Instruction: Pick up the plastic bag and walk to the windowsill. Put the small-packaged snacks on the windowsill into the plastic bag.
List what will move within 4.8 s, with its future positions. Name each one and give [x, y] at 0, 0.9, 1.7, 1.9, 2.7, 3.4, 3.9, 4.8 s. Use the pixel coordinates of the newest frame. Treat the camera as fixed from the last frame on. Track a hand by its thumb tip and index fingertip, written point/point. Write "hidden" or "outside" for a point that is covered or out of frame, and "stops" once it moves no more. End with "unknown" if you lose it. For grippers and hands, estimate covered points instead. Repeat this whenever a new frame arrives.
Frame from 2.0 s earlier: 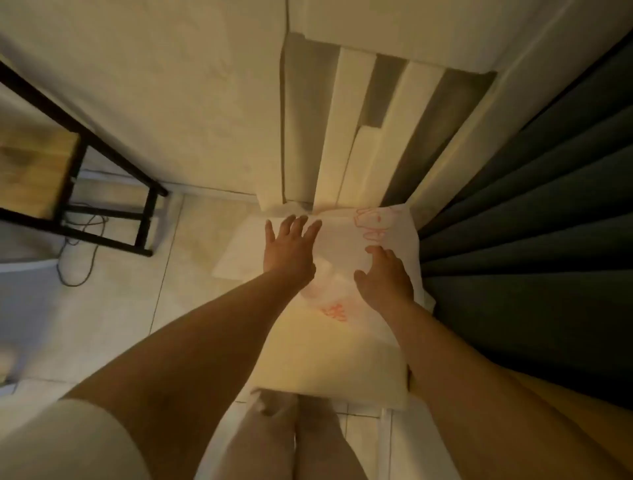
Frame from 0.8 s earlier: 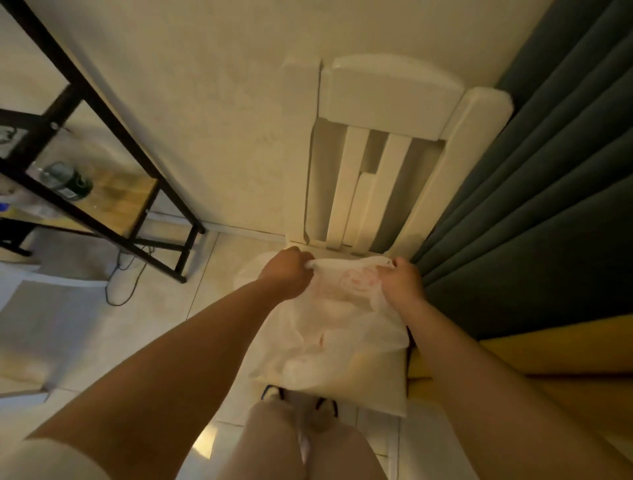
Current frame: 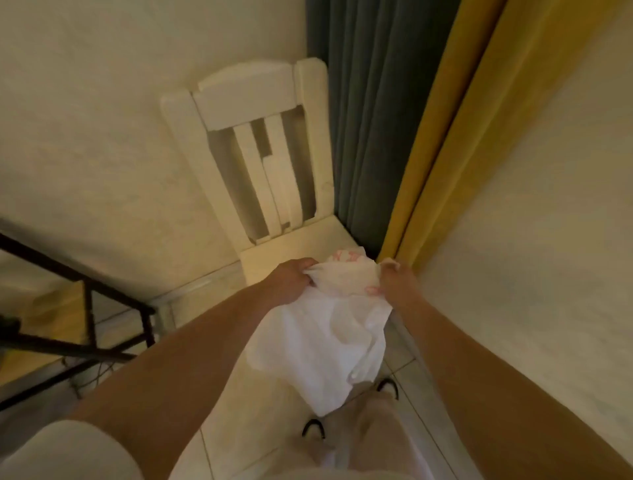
white plastic bag with red print: [324, 327] outside outside outside outside outside outside outside
left hand: [308, 279]/[319, 274] outside outside outside outside outside outside outside
right hand: [374, 265]/[383, 262] outside outside outside outside outside outside outside

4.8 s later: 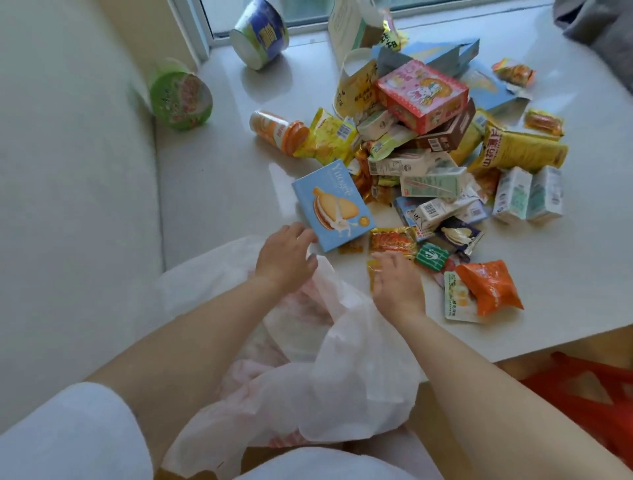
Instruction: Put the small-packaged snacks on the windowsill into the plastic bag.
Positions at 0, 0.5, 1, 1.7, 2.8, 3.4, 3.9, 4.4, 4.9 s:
white plastic bag with red print: [297, 356] [289, 336] stops
bunch of amber snack packets: [364, 180] [364, 180] [364, 180] [376, 180] [383, 209] [393, 227] [388, 230] [392, 218] [273, 246]
bunch of amber and green snack packets: [381, 269] [381, 265] [376, 270] [395, 248] [404, 254] [419, 267] [409, 260] [408, 255] [321, 254]
left hand: [316, 251]/[316, 237] [373, 252]/[366, 232] [366, 223]/[351, 218] [382, 188]/[372, 184] [392, 225]/[373, 192] [391, 231]/[385, 218] [390, 235]/[382, 217] [397, 225]/[387, 212] [297, 245]/[276, 242]
right hand: [378, 274]/[376, 251] [386, 279]/[384, 227] [383, 274]/[385, 249] [398, 247]/[406, 236] [404, 252]/[412, 241] [416, 271]/[426, 258] [410, 264]/[425, 239] [412, 260]/[415, 243] [329, 273]/[320, 245]

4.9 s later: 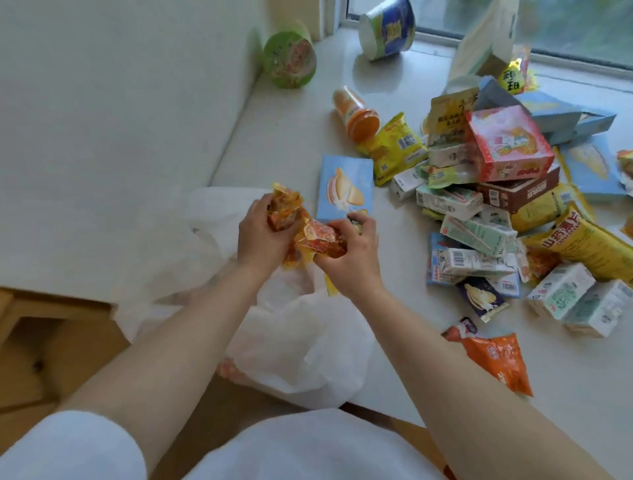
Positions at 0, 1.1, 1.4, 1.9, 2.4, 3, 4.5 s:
orange snack bag: [497, 362] [497, 362] [497, 362] [497, 362] [493, 348] [513, 335] [523, 284]
bunch of amber snack packets: [285, 210] [211, 255] [220, 256] [226, 262] stops
bunch of amber and green snack packets: [323, 239] [277, 279] [290, 276] stops
bunch of white snack pouches: [460, 332] [460, 332] [460, 332] [460, 332] [462, 361] [468, 360] [480, 284]
left hand: [303, 218]/[288, 206] [260, 290]/[277, 260] [271, 293]/[291, 260] [356, 284]/[367, 274] [465, 362]/[451, 311] [460, 351]/[446, 330] [474, 275]/[467, 259]
right hand: [317, 256]/[323, 228] [262, 296]/[289, 254] [333, 326]/[337, 282] [391, 318]/[397, 310] [475, 354]/[514, 333] [507, 341]/[534, 332] [513, 296]/[531, 264]

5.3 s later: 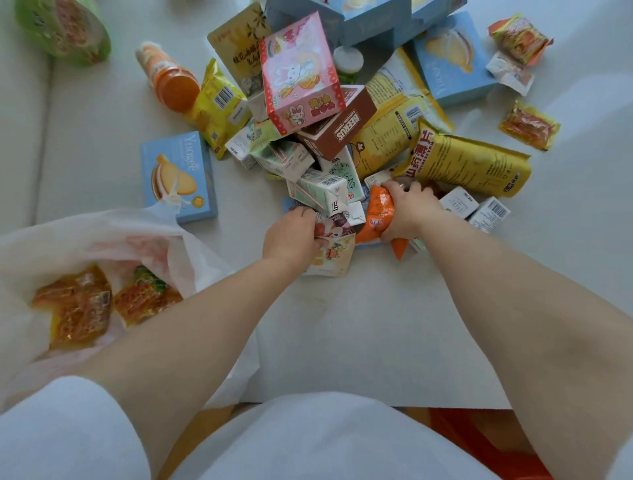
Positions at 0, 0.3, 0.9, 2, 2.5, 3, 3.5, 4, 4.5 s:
orange snack bag: [378, 216] [394, 246] [413, 268] [435, 269] [315, 239] [119, 288] [189, 321] [237, 300] [251, 304]
bunch of white snack pouches: [332, 247] [334, 247] [373, 230] [426, 212] [219, 256] [57, 319] [108, 355] [153, 328] [166, 337]
yellow yam chip bag: [467, 164] [467, 164] [467, 164] [477, 170] [484, 171] stops
left hand: [325, 232]/[311, 218] [326, 232]/[312, 216] [355, 235]/[341, 223] [416, 203]/[400, 191] [221, 250]/[208, 250] [63, 316]/[51, 307] [121, 349]/[110, 303] [186, 333]/[180, 281] [196, 245]/[196, 226]
right hand: [379, 240]/[387, 179] [386, 261]/[405, 212] [410, 280]/[426, 238] [418, 287]/[449, 261] [280, 270]/[319, 224] [109, 311]/[128, 259] [194, 337]/[178, 288] [243, 297]/[235, 260] [286, 243]/[293, 222]

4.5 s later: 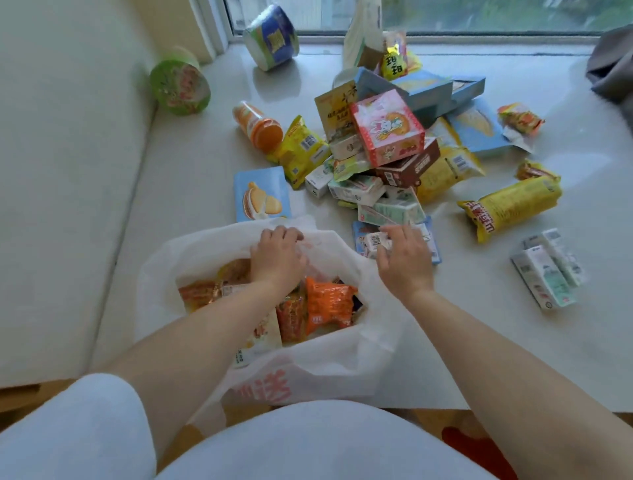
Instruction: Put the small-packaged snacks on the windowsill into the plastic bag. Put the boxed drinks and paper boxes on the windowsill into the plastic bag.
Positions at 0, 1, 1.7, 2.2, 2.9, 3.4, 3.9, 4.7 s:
white and green milk carton: [392, 212] [389, 215] [288, 199] [245, 295] [250, 298] stops
white and green milk carton: [386, 242] [392, 250] [358, 233] [310, 271] [315, 295] stops
white and green milk carton: [357, 189] [357, 189] [357, 189] [357, 189] [357, 189] [339, 208] [348, 207] [250, 274]
white and green milk carton: [402, 195] [402, 195] [402, 195] [402, 195] [402, 195] [407, 205] [402, 209] [295, 267]
left hand: [302, 247]/[298, 234] [390, 224]/[395, 203] [316, 209]/[281, 201] [247, 301]/[259, 277] [307, 223]/[309, 211] [351, 208]/[329, 204] [356, 205]/[335, 207] [266, 293]/[245, 264]
right hand: [381, 246]/[383, 230] [415, 263]/[416, 239] [369, 249]/[384, 237] [329, 279]/[330, 259] [374, 231]/[372, 232] [396, 208]/[420, 196] [394, 215]/[416, 207] [291, 290]/[307, 265]

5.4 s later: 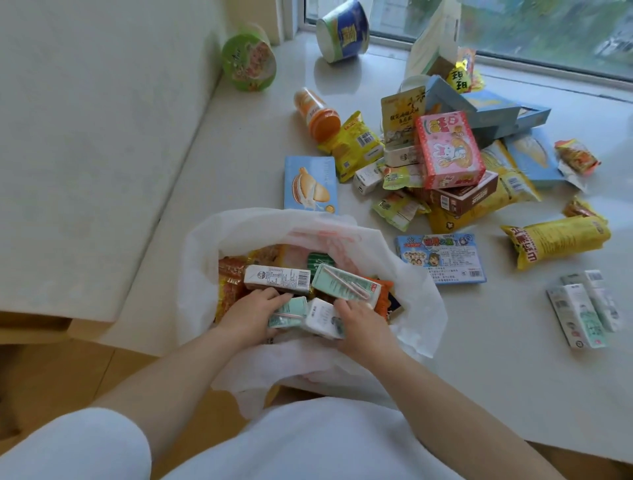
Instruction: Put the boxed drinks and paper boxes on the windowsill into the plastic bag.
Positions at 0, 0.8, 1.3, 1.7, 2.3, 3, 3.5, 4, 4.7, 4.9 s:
light blue biscuit box: [311, 185] [311, 185] [311, 185] [312, 187] [309, 160] [287, 291] [277, 285] [283, 284] stops
flat blue cartoon box: [441, 258] [441, 258] [441, 258] [443, 257] [435, 245] [360, 290] [367, 309] [374, 316] stops
white and green milk carton: [285, 314] [301, 316] [301, 316] [301, 316] [301, 316] [301, 316] [301, 316] [301, 316] hidden hidden
white and green milk carton: [326, 319] [356, 351] [356, 351] [356, 351] [356, 351] [356, 351] [356, 351] [356, 351] hidden hidden
left hand: [285, 324]/[293, 286] [339, 234]/[340, 228] [320, 198]/[289, 180] [325, 198]/[279, 194] [305, 159]/[287, 172] [288, 278]/[280, 270] [276, 273]/[258, 266] [309, 260]/[304, 217] [480, 268]/[477, 241] [520, 272]/[513, 248]
right hand: [326, 330]/[331, 304] [380, 257]/[380, 250] [423, 275]/[423, 231] [411, 273]/[420, 227] [409, 244]/[432, 201] [336, 282]/[350, 235] [341, 360]/[339, 290] [344, 320]/[338, 282] [540, 309]/[548, 290] [575, 318]/[596, 292]

